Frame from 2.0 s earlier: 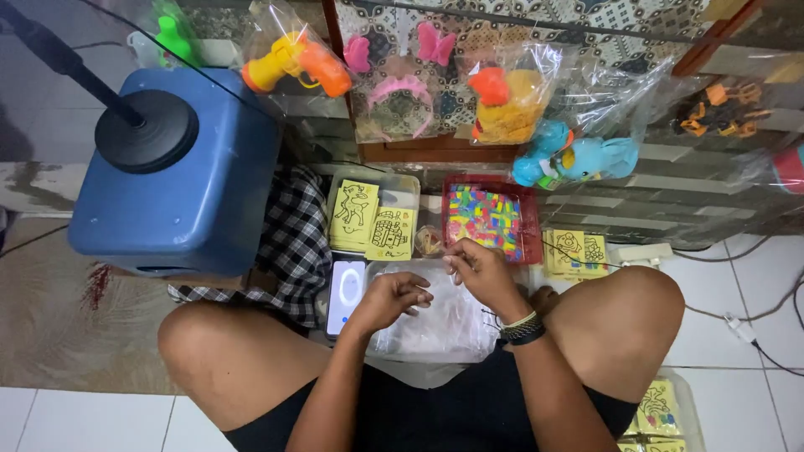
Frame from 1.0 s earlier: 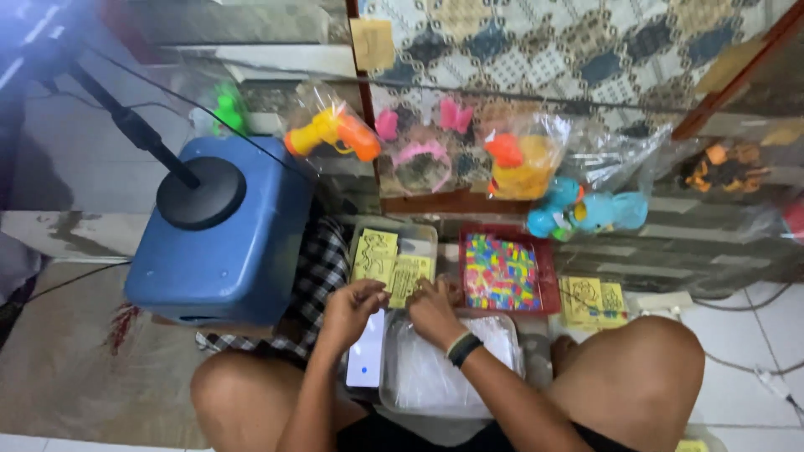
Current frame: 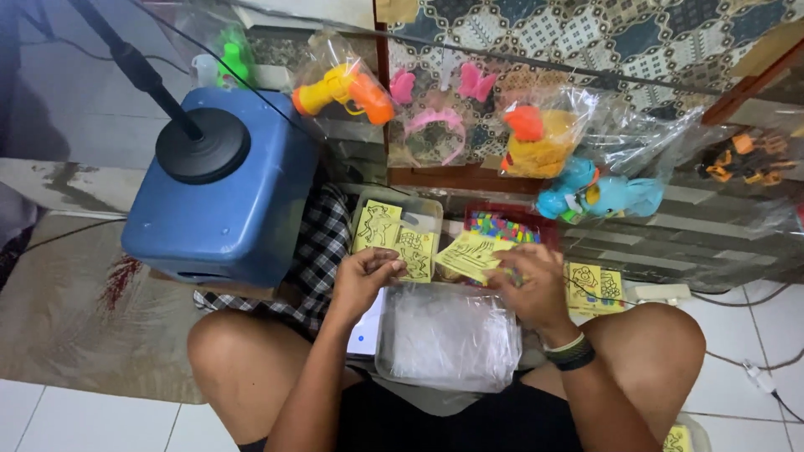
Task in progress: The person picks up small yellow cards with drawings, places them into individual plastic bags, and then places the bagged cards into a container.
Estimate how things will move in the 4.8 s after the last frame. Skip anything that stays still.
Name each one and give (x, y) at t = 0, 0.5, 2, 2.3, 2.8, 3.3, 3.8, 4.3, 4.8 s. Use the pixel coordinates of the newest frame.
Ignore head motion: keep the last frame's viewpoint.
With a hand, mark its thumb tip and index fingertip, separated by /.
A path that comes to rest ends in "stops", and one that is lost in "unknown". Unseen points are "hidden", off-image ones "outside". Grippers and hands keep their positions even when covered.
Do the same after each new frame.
yellow card with tank drawing: (476, 256) (493, 228) (446, 278) (446, 267) (480, 242) (485, 242) (466, 257) (470, 259) (457, 274)
clear plastic bag: (402, 266) (430, 280) (429, 292) (431, 290) (441, 285) (444, 286) (445, 281) (449, 274) (454, 277)
left hand: (399, 265)/(397, 254) (420, 284)/(421, 271) (434, 315)/(430, 275) (428, 296)/(430, 281) stops
right hand: (485, 276)/(493, 260) (520, 233)/(523, 222) (451, 278)/(449, 280) (456, 275)/(455, 268) (506, 243)/(510, 231) (510, 240)/(513, 229) (490, 249)/(486, 237) (495, 246)/(489, 230) (468, 261)/(462, 246)

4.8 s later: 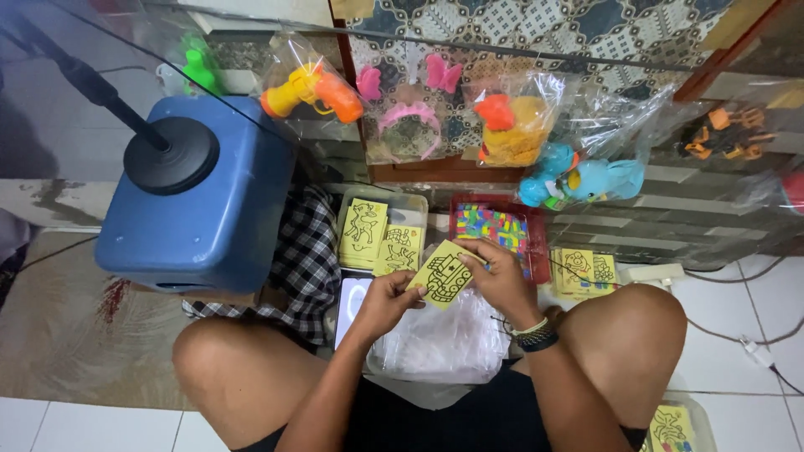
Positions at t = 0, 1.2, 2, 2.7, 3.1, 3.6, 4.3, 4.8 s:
yellow card with tank drawing: (445, 274) (437, 262) (433, 255) (380, 257) (399, 269) (401, 270) (400, 272) (406, 275)
clear plastic bag: (443, 276) (441, 258) (437, 253) (379, 249) (400, 261) (402, 262) stops
left hand: (423, 291)/(425, 279) (416, 293)/(414, 275) (420, 290)/(412, 282) (375, 258)/(372, 256) (393, 271)/(391, 264) (394, 272)/(392, 264) (393, 274)/(391, 262) (399, 278)/(397, 265)
right hand: (457, 259)/(450, 244) (462, 249)/(464, 242) (460, 249)/(462, 240) (445, 264)/(443, 260) (435, 276)/(431, 272) (434, 275)/(433, 274) (489, 255)/(500, 234) (515, 246)/(518, 246)

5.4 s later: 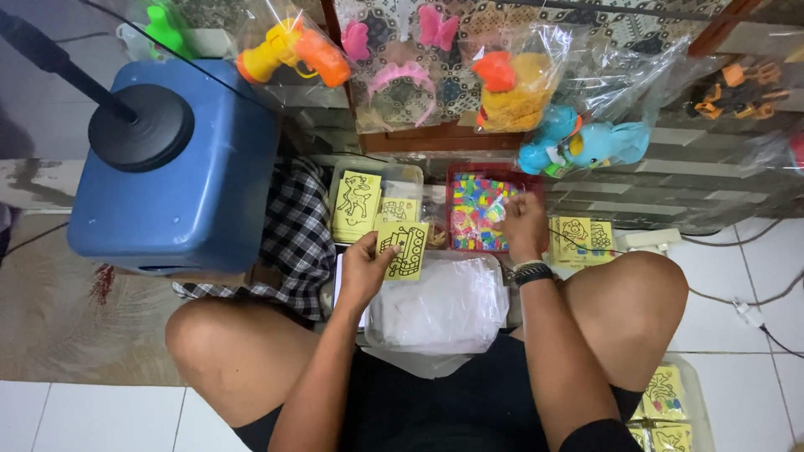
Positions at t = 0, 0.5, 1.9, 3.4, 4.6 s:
yellow card with tank drawing: (400, 250) (400, 252) (421, 260) (401, 240) (422, 261)
clear plastic bag: (401, 242) (402, 245) (426, 249) (401, 232) (425, 251)
small multicolored packet: (501, 210) (494, 218) (433, 241) (408, 235) (426, 265)
left hand: (394, 252)/(393, 239) (393, 254)/(392, 242) (414, 266)/(414, 250) (396, 244)/(394, 235) (416, 265)/(416, 254)
right hand: (506, 203)/(510, 203) (489, 222)/(497, 219) (434, 238)/(432, 222) (452, 221)/(451, 221) (429, 242)/(428, 237)

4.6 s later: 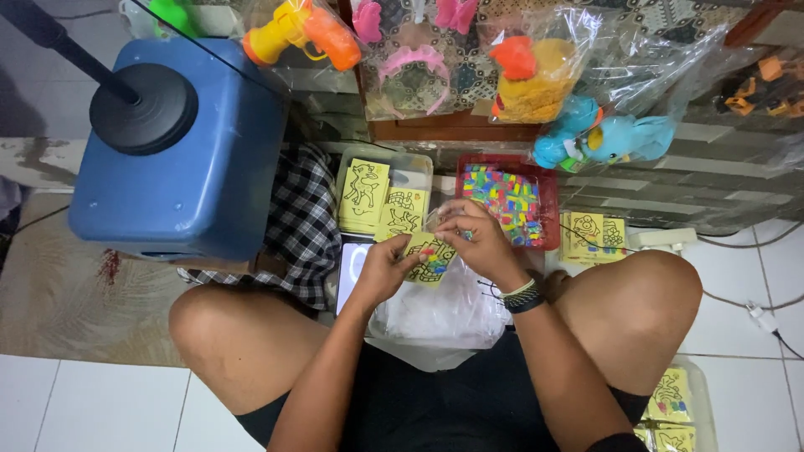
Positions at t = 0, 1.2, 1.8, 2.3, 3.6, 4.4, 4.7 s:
yellow card with tank drawing: (427, 256) (428, 256) (415, 251) (418, 251) (416, 233) (743, 227) (730, 337)
clear plastic bag: (431, 246) (429, 248) (415, 247) (418, 251) (416, 233) (743, 227) (730, 337)
small multicolored packet: (431, 260) (426, 275) (413, 271) (415, 267) (419, 258) (694, 253) (701, 349)
left hand: (421, 260)/(421, 249) (421, 247)/(423, 226) (405, 236)/(409, 221) (405, 238)/(408, 221) (401, 233)/(396, 229) (392, 250)/(392, 240) (403, 250)/(405, 237)
right hand: (435, 238)/(434, 232) (451, 217)/(444, 223) (436, 235)/(433, 212) (439, 237)/(434, 220) (437, 232)/(439, 220) (771, 253)/(794, 255) (770, 367)/(770, 362)

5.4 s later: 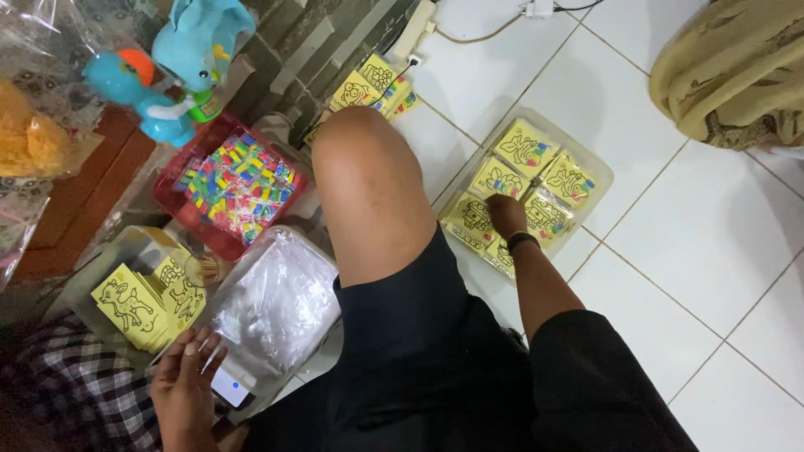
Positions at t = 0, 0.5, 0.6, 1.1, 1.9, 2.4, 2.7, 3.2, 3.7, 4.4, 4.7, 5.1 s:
clear plastic bag: hidden hidden hidden hidden hidden hidden hidden (201, 336) (181, 336) (198, 332) (182, 341) (191, 344)
left hand: (190, 348)/(194, 334) (195, 347)/(197, 334) (196, 349)/(198, 334) (195, 346)/(200, 333) (223, 345)/(215, 338) (233, 347)/(230, 342) (192, 354)/(188, 345) (189, 356)/(189, 343) (133, 364)/(135, 352) (210, 350)/(206, 338) (197, 344)/(189, 336) (195, 350)/(188, 335)
right hand: (490, 204)/(488, 207) (479, 211)/(484, 197) (460, 224)/(472, 211) (443, 243)/(443, 236) (471, 166)/(462, 166) (198, 337)/(192, 333) (290, 376)/(288, 364) (199, 326)/(186, 310) (192, 307)/(190, 299) (178, 314)/(159, 309) (170, 352)/(145, 335) (190, 345)/(185, 345)

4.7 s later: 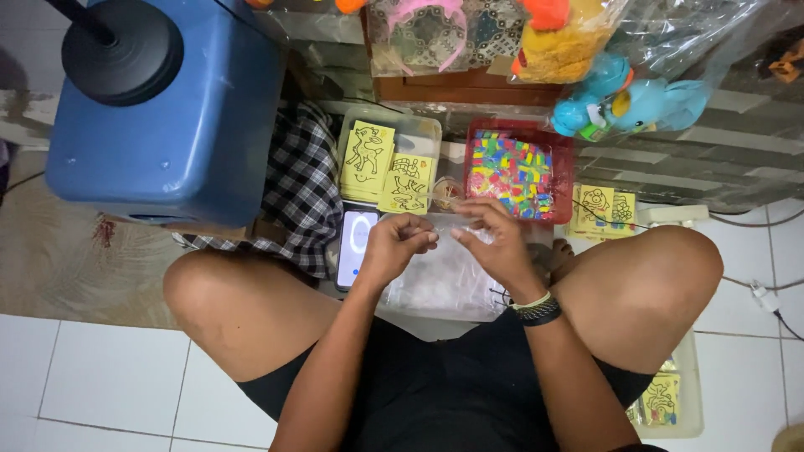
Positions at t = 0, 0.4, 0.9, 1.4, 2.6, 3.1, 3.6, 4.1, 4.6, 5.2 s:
clear plastic bag: (445, 231) (441, 237) (443, 237) (441, 230) (347, 174) (343, 168) (335, 167) (390, 197) (441, 226) (448, 230)
yellow card with deer drawing: (406, 188) (406, 188) (406, 188) (406, 188) (406, 188) (403, 191) (402, 194) (496, 184) (506, 166) (474, 197)
left hand: (435, 239)/(432, 227) (434, 241)/(436, 227) (435, 251)/(436, 236) (434, 245)/(435, 232) (363, 193)/(359, 182) (362, 192)/(358, 183) (355, 190)/(351, 182) (402, 200)/(403, 187) (435, 230)/(438, 218) (439, 233)/(444, 223)
right hand: (448, 233)/(454, 209) (446, 239)/(448, 237) (450, 236)/(451, 233) (453, 231)/(454, 230) (415, 218)/(411, 202) (419, 206)/(418, 208) (430, 207)/(424, 203) (538, 195)/(536, 166) (546, 159)/(549, 153) (499, 172)/(494, 165)

